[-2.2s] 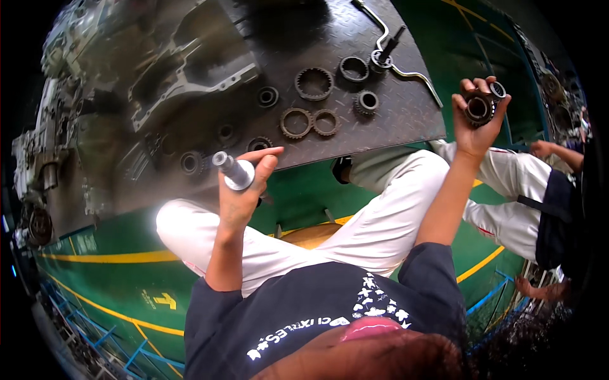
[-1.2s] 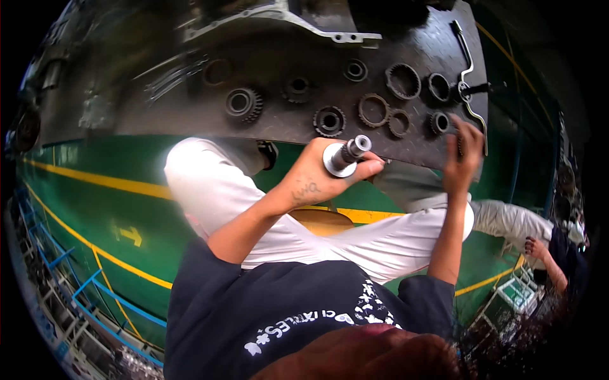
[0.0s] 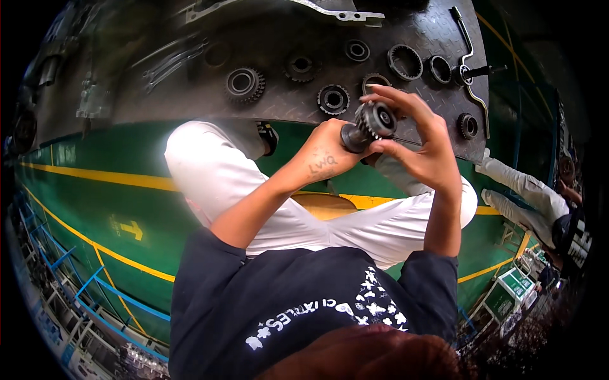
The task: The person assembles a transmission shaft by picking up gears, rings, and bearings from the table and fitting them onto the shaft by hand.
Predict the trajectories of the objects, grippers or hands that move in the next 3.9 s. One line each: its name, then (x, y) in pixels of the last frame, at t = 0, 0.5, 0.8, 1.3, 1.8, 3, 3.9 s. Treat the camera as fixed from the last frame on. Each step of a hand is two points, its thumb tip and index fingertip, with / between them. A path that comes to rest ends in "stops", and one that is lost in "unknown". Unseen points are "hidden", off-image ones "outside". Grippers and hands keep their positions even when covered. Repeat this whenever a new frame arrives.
steel transmission shaft: (356, 136) (373, 123) (376, 132) (362, 127) (346, 126) (366, 141) (370, 141)
small needle roller bearing: (425, 113) (425, 113) (425, 113) (425, 113) (425, 113) (377, 136) (371, 140)
toothed gear with shiny face: (377, 120) (362, 130) (364, 137) (408, 109) (453, 138) (448, 125) (435, 129)
left hand: (378, 150)/(373, 146) (367, 152)/(376, 139) (370, 155)/(379, 139) (379, 139)/(368, 144) (367, 136)/(363, 139) (368, 154)/(362, 149) (379, 149)/(365, 151)
right hand: (377, 146)/(377, 90) (353, 151)/(354, 108) (363, 165)/(355, 115) (403, 134)/(432, 79) (446, 143)/(457, 118) (380, 154)/(380, 126) (429, 145)/(434, 113)

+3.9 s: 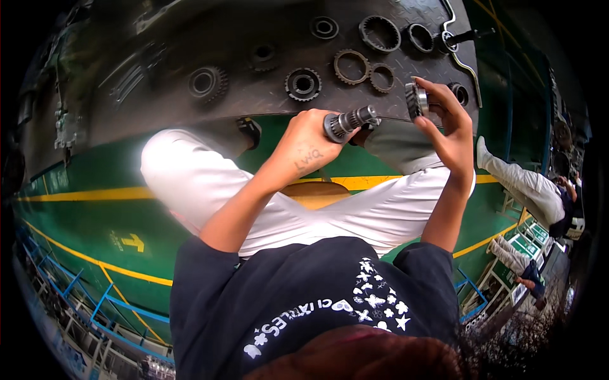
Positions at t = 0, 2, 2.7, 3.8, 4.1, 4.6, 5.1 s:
steel transmission shaft: (348, 123) (336, 116) (353, 113) (354, 119) (347, 109) (351, 114) (354, 114)
toothed gear with shiny face: (417, 102) (326, 127) (335, 125) (337, 130) (329, 125) (333, 128) (338, 130)
small bronze synchronizer ring: (382, 77) (382, 77) (343, 121) (365, 104) (334, 118) (344, 120) (347, 129)
left hand: (359, 130)/(345, 135) (350, 126)/(340, 81) (351, 135)/(351, 100) (351, 138)/(357, 99) (348, 135)/(348, 110) (350, 137)/(352, 107) (357, 139)/(364, 118)
right hand: (413, 120)/(415, 84) (397, 84)/(401, 58) (351, 140)/(343, 72) (365, 129)/(368, 73) (333, 141)/(345, 87) (345, 155)/(342, 87) (345, 146)/(340, 80)

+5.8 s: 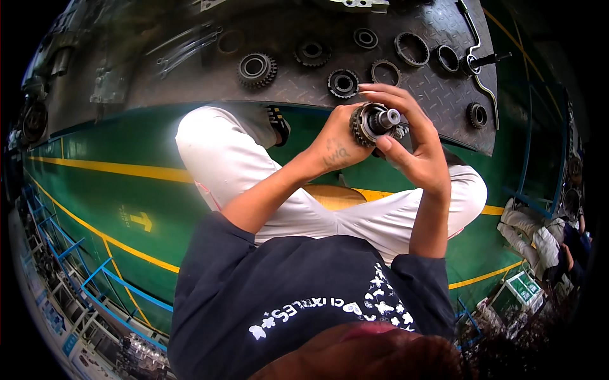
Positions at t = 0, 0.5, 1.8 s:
right hand: (371, 144)/(371, 93) (365, 150)/(376, 81) (357, 147)/(370, 89)

